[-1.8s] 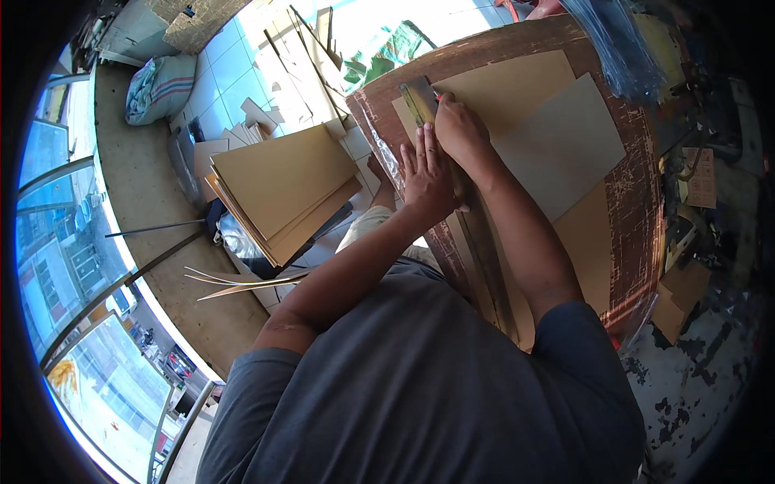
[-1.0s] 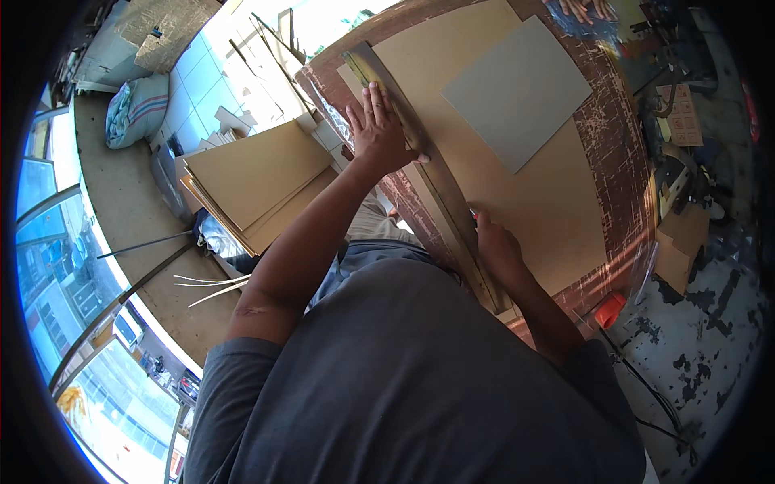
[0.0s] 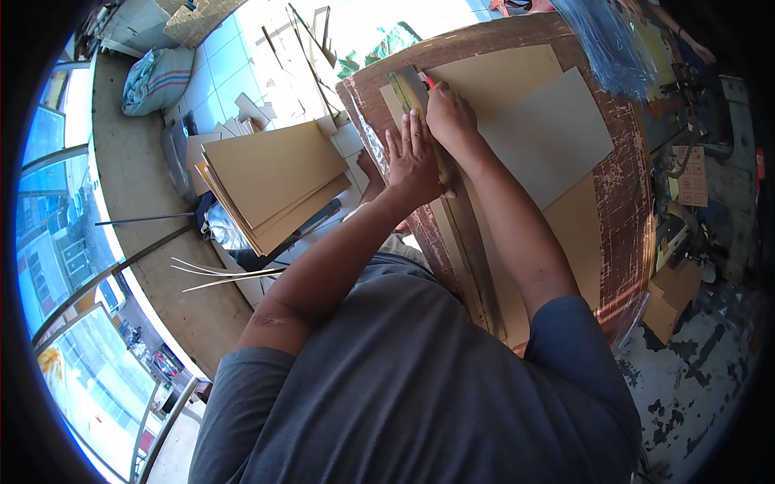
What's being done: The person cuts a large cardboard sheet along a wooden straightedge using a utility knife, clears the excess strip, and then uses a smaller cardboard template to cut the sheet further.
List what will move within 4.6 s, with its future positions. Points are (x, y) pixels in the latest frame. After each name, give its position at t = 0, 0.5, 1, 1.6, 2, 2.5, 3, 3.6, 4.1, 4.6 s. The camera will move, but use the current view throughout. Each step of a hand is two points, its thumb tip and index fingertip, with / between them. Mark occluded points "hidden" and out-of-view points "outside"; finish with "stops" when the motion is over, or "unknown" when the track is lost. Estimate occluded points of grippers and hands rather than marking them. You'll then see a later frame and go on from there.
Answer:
red utility knife: (429, 81) (433, 100) (482, 233) (462, 129) (428, 86) (426, 83) (445, 125) (492, 260) (507, 295) (485, 293)
right hand: (434, 96)/(442, 97) (437, 119)/(446, 117) (487, 247)/(493, 243) (469, 147)/(477, 150) (432, 104)/(442, 99) (428, 101)/(440, 97) (451, 138)/(456, 135) (495, 274)/(500, 268) (500, 301)/(509, 296) (468, 301)/(494, 294)

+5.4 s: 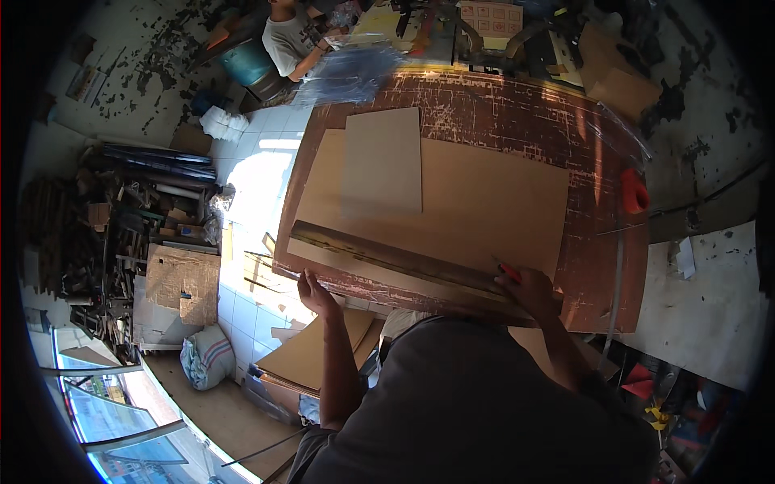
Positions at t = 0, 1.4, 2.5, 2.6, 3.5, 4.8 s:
red utility knife: (510, 272) (602, 258) hidden hidden hidden (595, 260)
long wooden straightedge: (412, 265) (561, 193) (535, 177) stops
narrow cardboard strip: (387, 275) (412, 274) (391, 267) (392, 265) (335, 291) hidden
left hand: (310, 270)/(307, 265) (354, 267)/(355, 263) (361, 266)/(363, 265) (367, 268)/(369, 266) (394, 278)/(400, 273) (341, 242)/(349, 236)
right hand: (497, 281)/(512, 275) (592, 257)/(605, 262) (478, 296)/(473, 278) (477, 295)/(471, 278) (442, 302)/(431, 283) (553, 262)/(560, 251)

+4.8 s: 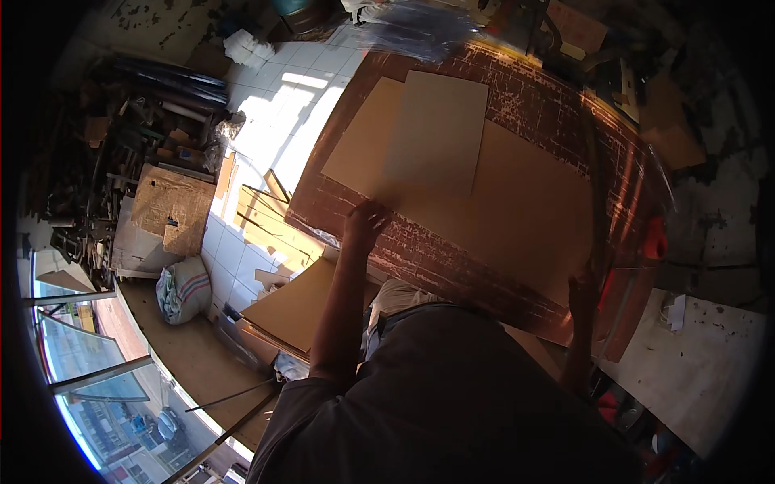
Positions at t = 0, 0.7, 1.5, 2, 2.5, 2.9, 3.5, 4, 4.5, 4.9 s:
red utility knife: (605, 283) (605, 283) (605, 283) (606, 280) (606, 276) (601, 277) (610, 284) (618, 298) (618, 288) (616, 289)
long wooden straightedge: (598, 200) (598, 200) (598, 200) (599, 225) (592, 224) (591, 211) (594, 208) (617, 227) stops
brown cardboard sheet: (466, 200) (484, 195) (480, 197) (461, 201) (457, 200) (458, 201) (460, 203) (464, 208) (443, 224) (401, 240)
left hand: (369, 203)/(377, 197) (376, 170)/(374, 164) (369, 178)/(354, 161) (372, 210)/(367, 198) (378, 218)/(381, 211) (378, 217)/(380, 212) (381, 215)/(389, 212) (382, 209)/(380, 198) (347, 213)/(345, 199) (302, 242)/(294, 231)
right hand: (571, 278)/(579, 269) (576, 290)/(574, 288) (559, 288)/(553, 290) (604, 291)/(613, 291) (599, 287)/(607, 280) (585, 289)/(606, 279) (587, 287)/(610, 275) (601, 291)/(623, 287) (601, 282)/(617, 287) (597, 283)/(616, 291)

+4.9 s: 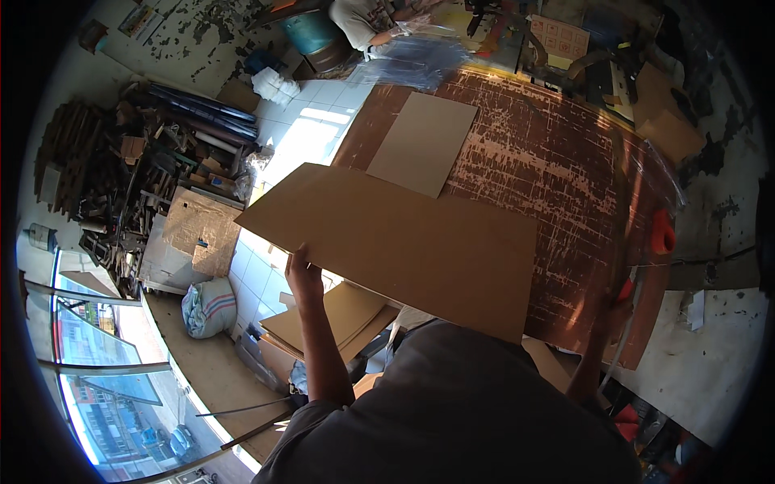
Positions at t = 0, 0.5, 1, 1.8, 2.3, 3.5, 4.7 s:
brown cardboard sheet: (400, 246) (373, 251) (342, 266) (332, 277) (328, 272) (201, 346) (297, 324)
small grey cardboard template: (424, 142) (424, 142) (424, 142) (411, 140) (427, 143) (559, 214) (554, 210)
left hand: (314, 250)/(307, 240) (265, 253)/(272, 245) (233, 277)/(237, 269) (230, 292)/(234, 287) (228, 287)/(233, 281) (155, 382)/(159, 380) (282, 339)/(283, 339)
right hand: (607, 288)/(628, 295) (614, 284)/(627, 293) (556, 217)/(569, 207) (413, 194)/(403, 175) (441, 193)/(429, 175) (553, 224)/(547, 205) (553, 228)/(548, 220)

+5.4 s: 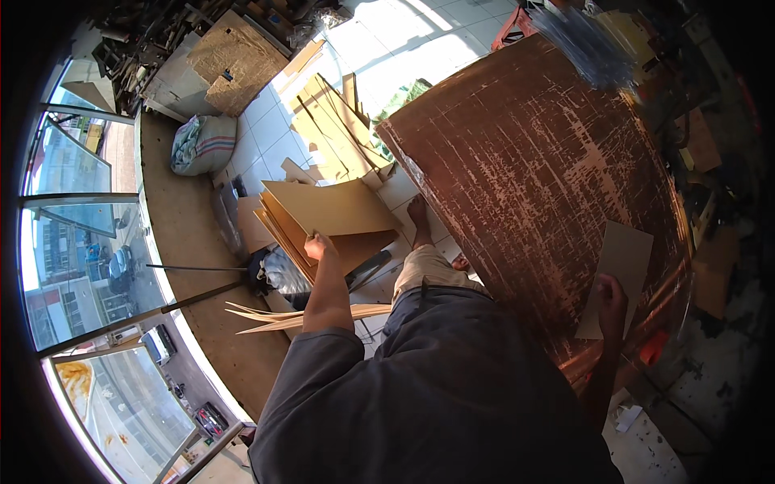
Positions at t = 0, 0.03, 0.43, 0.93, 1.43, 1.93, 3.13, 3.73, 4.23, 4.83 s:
brown cardboard sheet: (331, 208) (331, 210) (330, 214) (321, 218) (322, 225) stops
large brown cardboard sheet: hidden hidden hidden (312, 335) (312, 335) (312, 335) (307, 346) (261, 393) (176, 392) (608, 425)
left hand: (314, 231)/(312, 231) (315, 233)/(315, 233) (321, 234)/(324, 237) (303, 238)/(306, 240) (321, 250)/(317, 247) (284, 298)/(289, 298) (315, 337)/(313, 336) (245, 388)/(245, 388) (167, 407)/(155, 397) (178, 280)/(161, 253)
right hand: (602, 288)/(603, 278) (601, 289)/(602, 278) (595, 288)/(595, 278) (592, 279)/(590, 270) (581, 278)/(580, 267) (528, 265)/(525, 252) (504, 291)/(499, 279) (483, 284)/(476, 273) (515, 286)/(510, 274) (557, 292)/(554, 283)

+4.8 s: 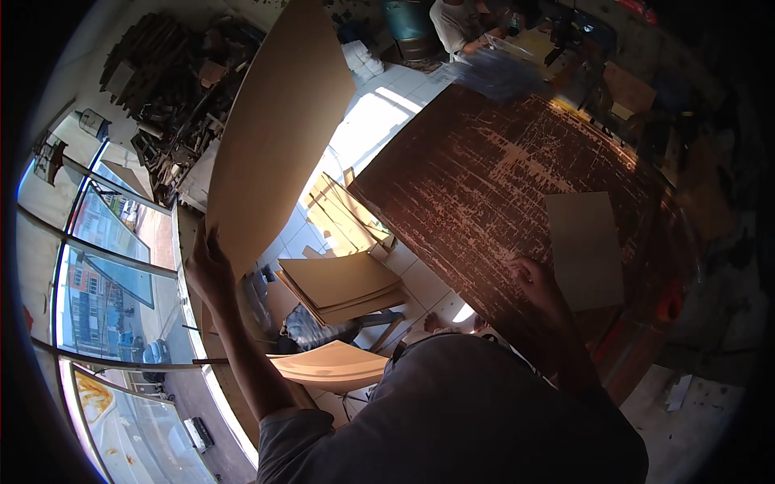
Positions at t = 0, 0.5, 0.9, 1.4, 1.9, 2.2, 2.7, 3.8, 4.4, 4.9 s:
small grey cardboard template: (585, 249) (585, 249) (585, 249) (585, 249) (586, 253) (591, 247) (565, 225) (428, 253) stops
large brown cardboard sheet: (276, 133) (435, 198) (428, 214) (442, 211) (441, 208) (433, 200) (420, 202) (431, 190) (435, 187) (425, 187)
left hand: (212, 232)/(207, 218) (432, 301)/(450, 274) (471, 310)/(479, 283) (380, 297)/(367, 297) (387, 288)/(379, 286) (393, 272)/(386, 269) (410, 273)/(404, 271) (422, 298)/(420, 304) (421, 298)/(419, 304) (407, 276)/(398, 270)
right hand: (517, 273)/(511, 264) (516, 289)/(513, 283) (507, 274)/(502, 274) (520, 263)/(519, 265) (599, 278)/(627, 266) (617, 267)/(632, 269) (607, 245)/(613, 249) (475, 250)/(474, 230) (493, 266)/(479, 249) (499, 269)/(485, 254)

